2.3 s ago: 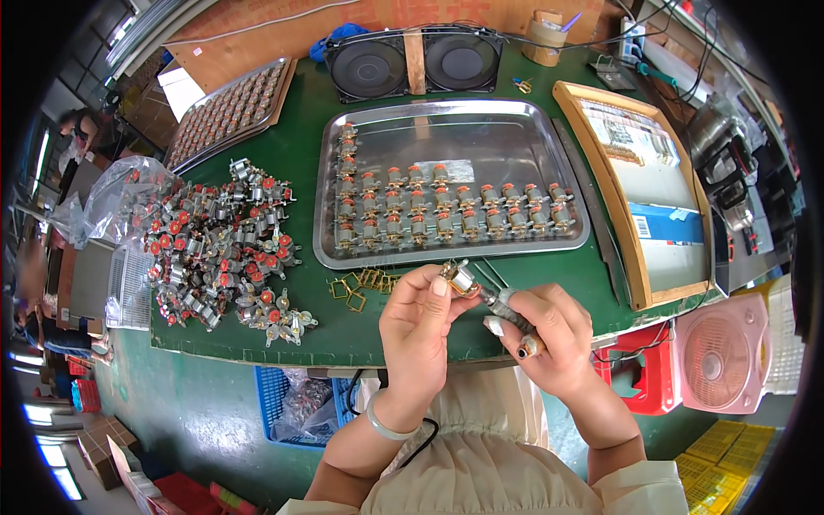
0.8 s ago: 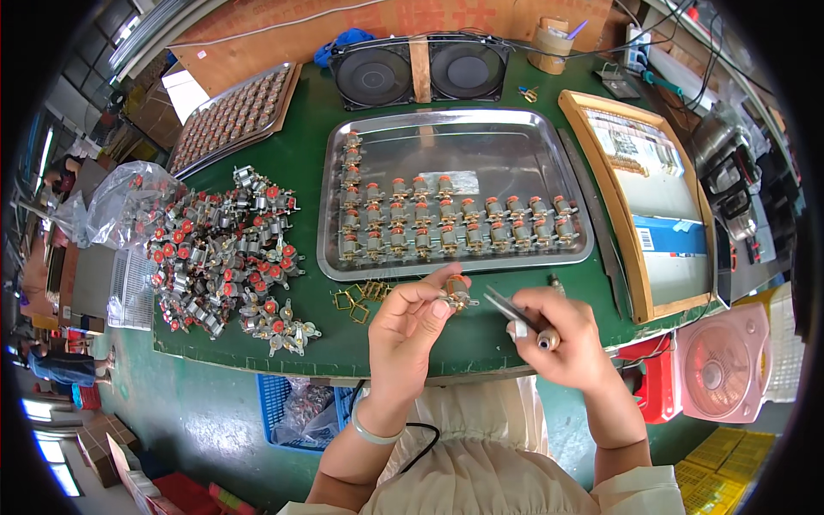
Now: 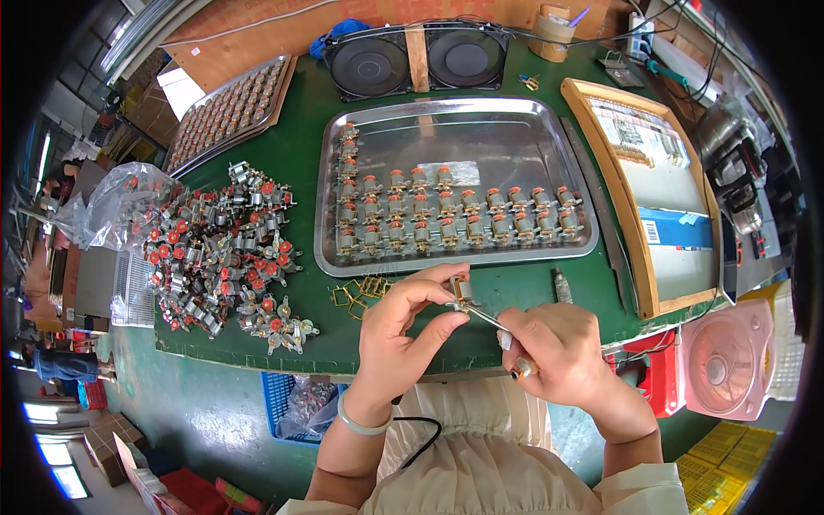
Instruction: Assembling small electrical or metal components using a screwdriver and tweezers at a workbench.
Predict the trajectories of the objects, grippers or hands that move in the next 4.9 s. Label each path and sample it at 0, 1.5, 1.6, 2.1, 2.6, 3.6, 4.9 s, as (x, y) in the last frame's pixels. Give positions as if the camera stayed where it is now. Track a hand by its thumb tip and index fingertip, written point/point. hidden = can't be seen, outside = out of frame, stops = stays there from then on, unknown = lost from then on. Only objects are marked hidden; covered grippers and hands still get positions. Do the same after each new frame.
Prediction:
small metal component with orange cap: (461, 292) (464, 308) (465, 308) (460, 314) (479, 167) (459, 178) (459, 178)
small metal component with orange cap: hidden hidden hidden hidden hidden (312, 338) (353, 310)
orange-handled screwdriver: (524, 366) (519, 345) (519, 344) (515, 346) (500, 174) (327, 341) (430, 300)
metal tweezers: (489, 318) (495, 302) stops
left hand: (461, 318)/(448, 297) (473, 337)/(450, 309) (472, 335)/(450, 311) (466, 340)/(444, 316) (395, 331)/(353, 297) (307, 353)/(298, 341) (357, 324)/(335, 300)
right hand: (519, 349)/(507, 322) (491, 339)/(496, 321) (492, 340)/(497, 323) (493, 340)/(498, 319) (507, 176)/(496, 165) (335, 347)/(331, 330) (399, 317)/(400, 299)

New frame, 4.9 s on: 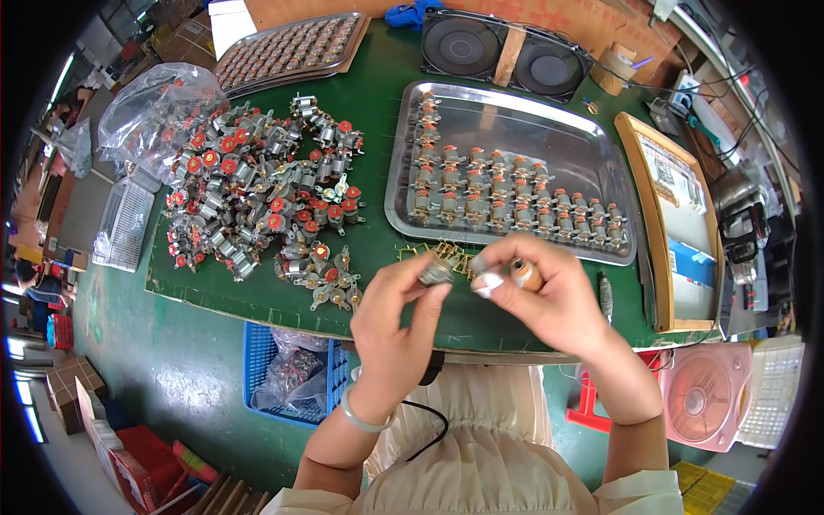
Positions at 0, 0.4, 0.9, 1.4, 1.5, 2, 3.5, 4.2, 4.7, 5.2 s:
small metal component with orange cap: (436, 272) (420, 274) (475, 279) (495, 290) (496, 290) (499, 283) hidden (476, 256) (479, 258) (512, 311)
orange-handled screwdriver: (524, 274) (502, 294) (524, 285) (549, 272) (552, 274) (571, 290) (519, 308) (523, 311) (528, 315) (584, 281)
small square brass bracket: hidden hidden (497, 279) (498, 284) (498, 283) (501, 280) hidden (480, 260) (484, 263) hidden
left hand: (435, 288)/(420, 257) (411, 282)/(408, 262) (469, 291)/(464, 273) (487, 295)/(485, 279) (488, 291)/(486, 276) (494, 295)/(487, 271) unknown
right hand: (488, 287)/(492, 268) (507, 291)/(502, 252) (530, 284)/(525, 241) (521, 295)/(514, 244) (521, 295)/(515, 244) (534, 294)/(547, 252) (542, 300)/(506, 299) (540, 301)/(514, 310) (546, 286)/(510, 314) (577, 289)/(600, 237)

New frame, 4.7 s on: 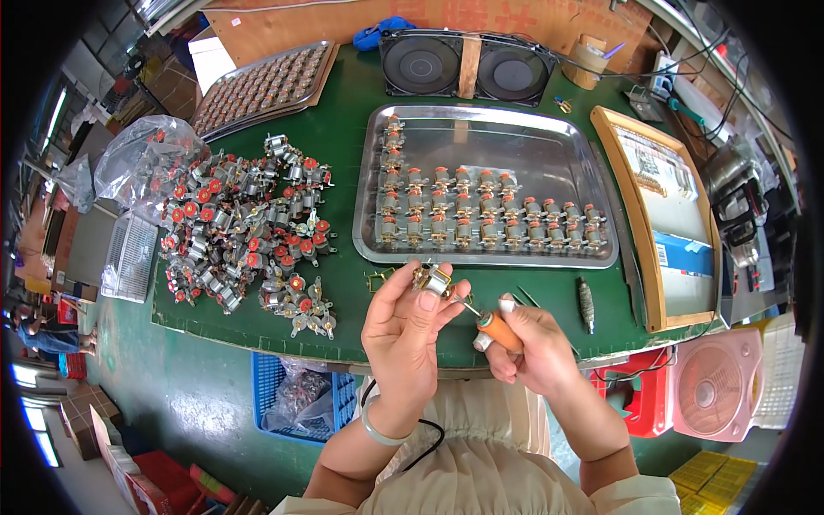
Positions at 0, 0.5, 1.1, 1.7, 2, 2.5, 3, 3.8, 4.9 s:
small metal component with orange cap: (434, 279) (480, 325) (482, 326) (483, 323) (483, 324) (483, 325) (485, 313) (500, 318) (505, 308)
orange-handled screwdriver: (496, 328) (541, 292) (518, 283) (517, 285) (517, 281) (522, 282) (570, 293) (564, 307) (558, 322)
small square brass bracket: (438, 283) hidden hidden hidden hidden hidden hidden (500, 314) (503, 308)
left hand: (427, 296)/(411, 258) (477, 336)/(481, 309) (474, 338)/(482, 310) (478, 335)/(481, 311) (480, 336)/(482, 310) (478, 335)/(481, 309) (480, 325)/(484, 296) (478, 307)/(496, 287) (492, 315)/(488, 303)
right hand: (511, 298)/(479, 328) (536, 301)/(554, 245) (532, 289)/(522, 230) (516, 285)/(521, 232) (519, 291)/(526, 228) (516, 281)/(527, 260) (551, 295)/(565, 280) (534, 306)/(529, 293) (524, 338)/(513, 314)

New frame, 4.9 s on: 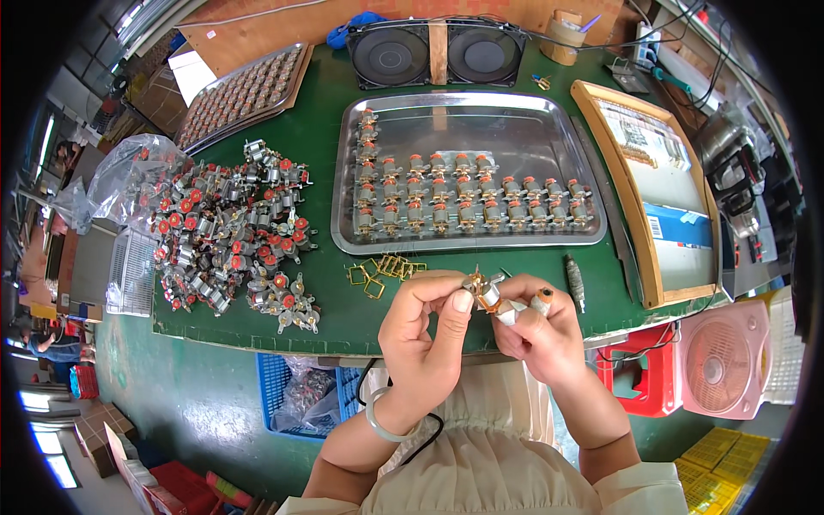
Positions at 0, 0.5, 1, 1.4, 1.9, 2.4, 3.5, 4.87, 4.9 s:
small metal component with orange cap: (483, 291) (485, 292) (481, 288) (460, 278) (469, 279) (459, 279) (456, 268) (507, 280) (503, 274)
orange-handled screwdriver: (541, 303) (543, 298) (542, 300) (533, 305) (543, 335) (535, 343) (583, 286) (545, 301) (539, 295)
metal tweezers: (507, 276) (507, 276) (507, 276) (507, 276) (507, 301) (494, 306) (537, 304) stops
small square brass bracket: (480, 291) (483, 289) (478, 291) (459, 281) (466, 282) (456, 279) (451, 272) (503, 279) (499, 274)
left hand: (468, 299)/(463, 287) (469, 300)/(461, 287) (463, 296)/(460, 281) (448, 286)/(449, 273) (456, 291)/(452, 281) (456, 303)/(444, 281) (462, 291)/(454, 281) (505, 304)/(484, 262) (503, 301)/(476, 253)
right hand: (505, 321)/(492, 297) (506, 314)/(492, 300) (504, 306)/(497, 293) (531, 301)/(543, 282) (522, 318)/(517, 293) (519, 330)/(510, 307) (575, 293)/(592, 266) (537, 295)/(535, 274) (539, 284)/(534, 265)

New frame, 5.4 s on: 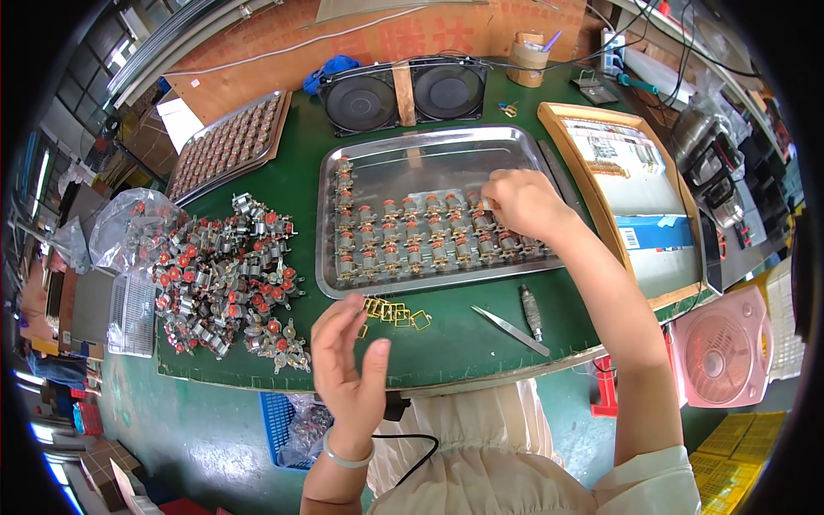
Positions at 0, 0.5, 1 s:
orange-handled screwdriver: (491, 203) (497, 198) (369, 305)
left hand: (385, 341)/(351, 310) (282, 372)/(262, 348) (298, 368)/(272, 348)
right hand: (499, 202)/(493, 198) (509, 198)/(503, 195) (359, 314)/(340, 284)

